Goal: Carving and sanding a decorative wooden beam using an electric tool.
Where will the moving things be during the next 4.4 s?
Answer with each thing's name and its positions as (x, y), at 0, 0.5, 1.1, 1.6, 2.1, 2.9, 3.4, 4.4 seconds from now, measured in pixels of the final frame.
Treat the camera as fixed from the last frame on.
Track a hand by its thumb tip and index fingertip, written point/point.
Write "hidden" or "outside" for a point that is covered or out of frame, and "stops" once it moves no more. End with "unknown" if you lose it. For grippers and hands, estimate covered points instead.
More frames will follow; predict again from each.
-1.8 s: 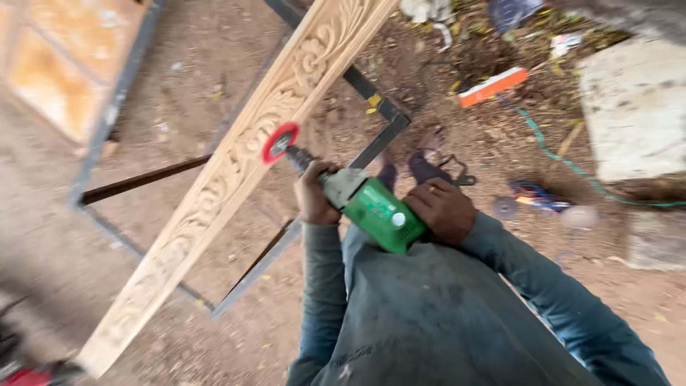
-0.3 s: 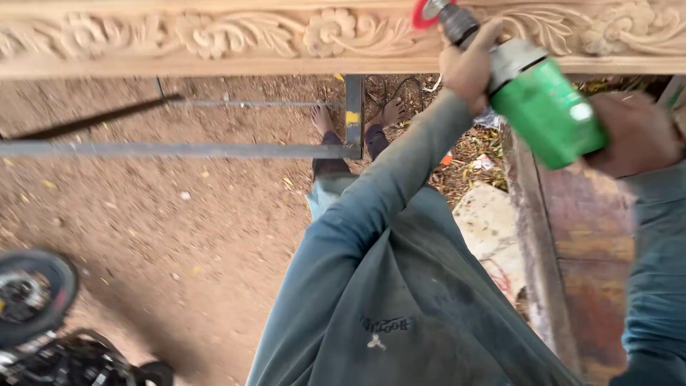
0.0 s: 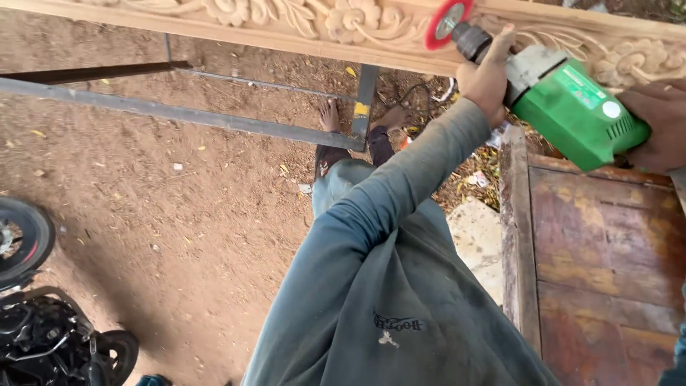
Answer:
green electric drill with red sanding wheel: (555, 94) (521, 130) (397, 110) (271, 86) (393, 117) (364, 142) (299, 110) (280, 111)
left hand: (511, 28)/(511, 44) (532, 65)/(526, 71) (418, 52)/(415, 57) (270, 25)/(272, 27) (422, 62)/(417, 67) (386, 90)/(390, 92) (309, 55)/(313, 58) (286, 52)/(293, 57)
right hand: (609, 142)/(611, 108) (526, 198)/(541, 173) (389, 167)/(409, 160) (298, 145)/(297, 125) (373, 178)/(384, 165) (361, 199)/(373, 192) (301, 180)/(315, 160) (285, 170)/(290, 158)

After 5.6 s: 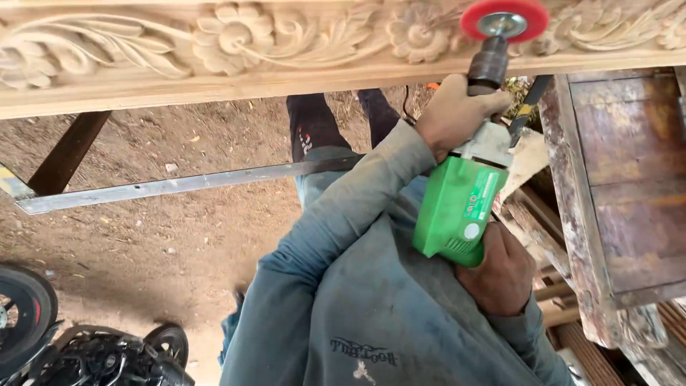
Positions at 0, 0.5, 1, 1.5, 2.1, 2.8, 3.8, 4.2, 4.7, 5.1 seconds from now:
green electric drill with red sanding wheel: (474, 169) (469, 162) (472, 161) (499, 160) (524, 151) (493, 156) (514, 159) (487, 161) (469, 148) (453, 140)
left hand: (509, 103)/(494, 115) (505, 92)/(492, 110) (507, 93)/(497, 109) (520, 83)/(515, 98) (528, 78)/(526, 93) (506, 96)/(503, 102) (537, 102)/(529, 106) (529, 102)/(518, 104) (516, 92)/(503, 98) (508, 74)/(494, 81)
right hand: (452, 246)/(477, 236) (451, 248)/(476, 234) (445, 252)/(476, 234) (499, 253)/(522, 221) (533, 228)/(561, 205) (516, 205)/(522, 194) (512, 223)/(525, 215) (450, 244)/(486, 232) (432, 237)/(459, 218) (422, 234)/(448, 210)

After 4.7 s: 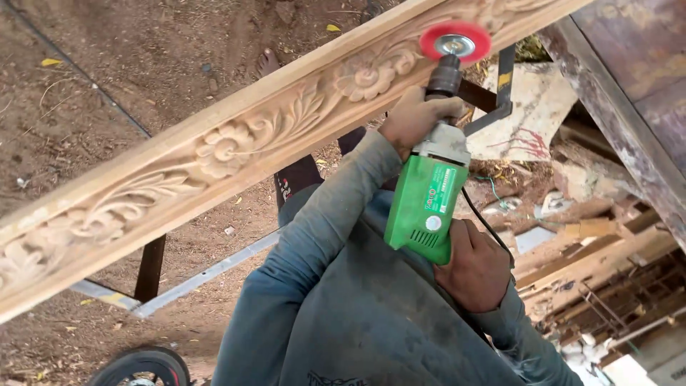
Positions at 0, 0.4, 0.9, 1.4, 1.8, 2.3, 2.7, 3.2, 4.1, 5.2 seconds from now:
green electric drill with red sanding wheel: (436, 169) (418, 171) (425, 174) (436, 174) (443, 178) (433, 181) (447, 186) (502, 133) (515, 130) (506, 129)
left hand: (459, 110)/(452, 116) (441, 104)/(434, 111) (439, 103)/(436, 109) (454, 114)/(450, 119) (460, 118)/(456, 124) (453, 118)/(444, 117) (464, 122)/(459, 124) (513, 65)/(508, 78) (518, 57)/(515, 70) (506, 56)/(501, 68)
right hand: (433, 253)/(448, 232) (423, 254)/(435, 230) (440, 237)/(450, 229) (434, 241)/(454, 236) (446, 245)/(462, 237) (444, 249)/(456, 239) (459, 249)/(469, 232) (512, 188)/(523, 176) (530, 187)/(547, 174) (517, 182)/(544, 176)

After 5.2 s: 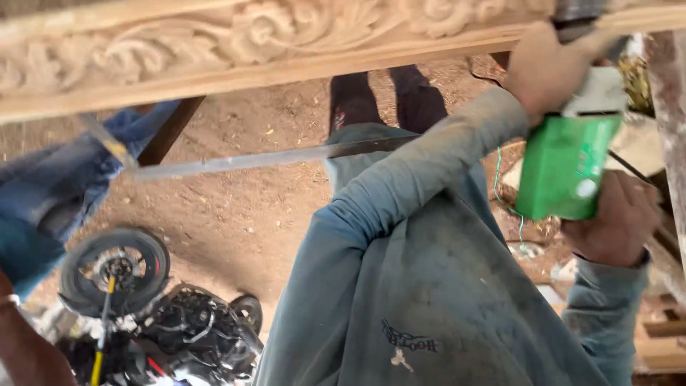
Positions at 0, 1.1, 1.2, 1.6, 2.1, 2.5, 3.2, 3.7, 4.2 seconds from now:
green electric drill with red sanding wheel: (576, 129) (502, 181) (507, 191) (510, 193) (518, 148) (523, 158) (557, 150) (561, 138) (539, 127)
left hand: (620, 35)/(605, 55) (551, 115)/(531, 110) (573, 132)/(545, 117) (585, 159)/(556, 127) (575, 93)/(546, 83) (581, 84)/(561, 75) (605, 85)/(592, 84) (630, 79)/(604, 76) (607, 46)/(588, 53)
right hand: (560, 193)/(594, 199) (473, 223)/(499, 220) (468, 222)/(496, 219) (454, 223)/(490, 223) (479, 195)/(499, 194) (488, 207)/(519, 188) (527, 213)/(558, 188) (513, 194)/(540, 181) (508, 199)/(538, 181)

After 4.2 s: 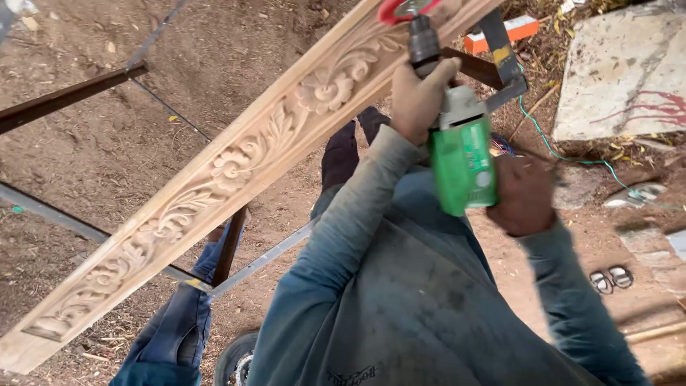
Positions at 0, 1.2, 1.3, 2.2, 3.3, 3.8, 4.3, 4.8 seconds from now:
green electric drill with red sanding wheel: (460, 133) (477, 123) (465, 127) (449, 141) (399, 140) (378, 129) (412, 132) (463, 119)
left hand: (458, 59)/(454, 67) (464, 55)/(464, 59) (452, 63)/(455, 63) (486, 88)/(474, 84) (439, 89)/(437, 88) (425, 88)/(429, 78) (438, 67)/(434, 71) (458, 50)/(457, 51)
right hand: (483, 196)/(495, 170) (513, 189)/(519, 144) (499, 182)/(506, 145) (401, 223)/(432, 192) (357, 210)/(384, 196) (337, 209)/(367, 192) (406, 198)/(427, 177) (494, 166)/(499, 141)

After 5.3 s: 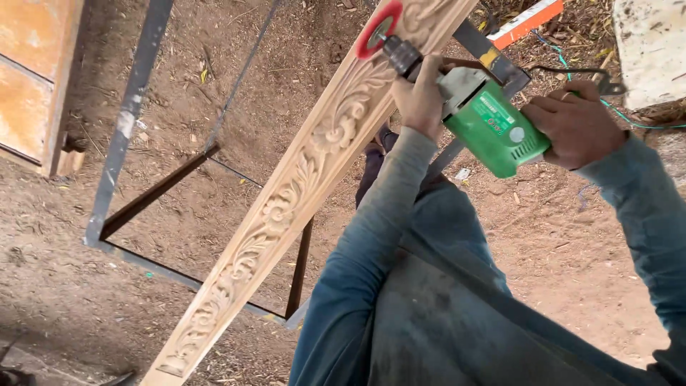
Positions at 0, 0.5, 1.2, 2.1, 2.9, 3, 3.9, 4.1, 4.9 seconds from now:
green electric drill with red sanding wheel: (477, 107) (477, 107) (518, 61) (485, 86) (312, 285) (289, 307) (328, 287) (327, 290) (346, 259)
left hand: (433, 57)/(434, 62) (442, 42)/(439, 42) outside/(482, 9) (446, 36)/(444, 59) (273, 264)/(278, 257) (250, 290)/(251, 286) (296, 259)/(300, 257) (292, 261)/(299, 262) (317, 229)/(324, 225)
right hand: (530, 150)/(522, 115) (539, 151)/(527, 121) (563, 121)/(553, 69) unknown

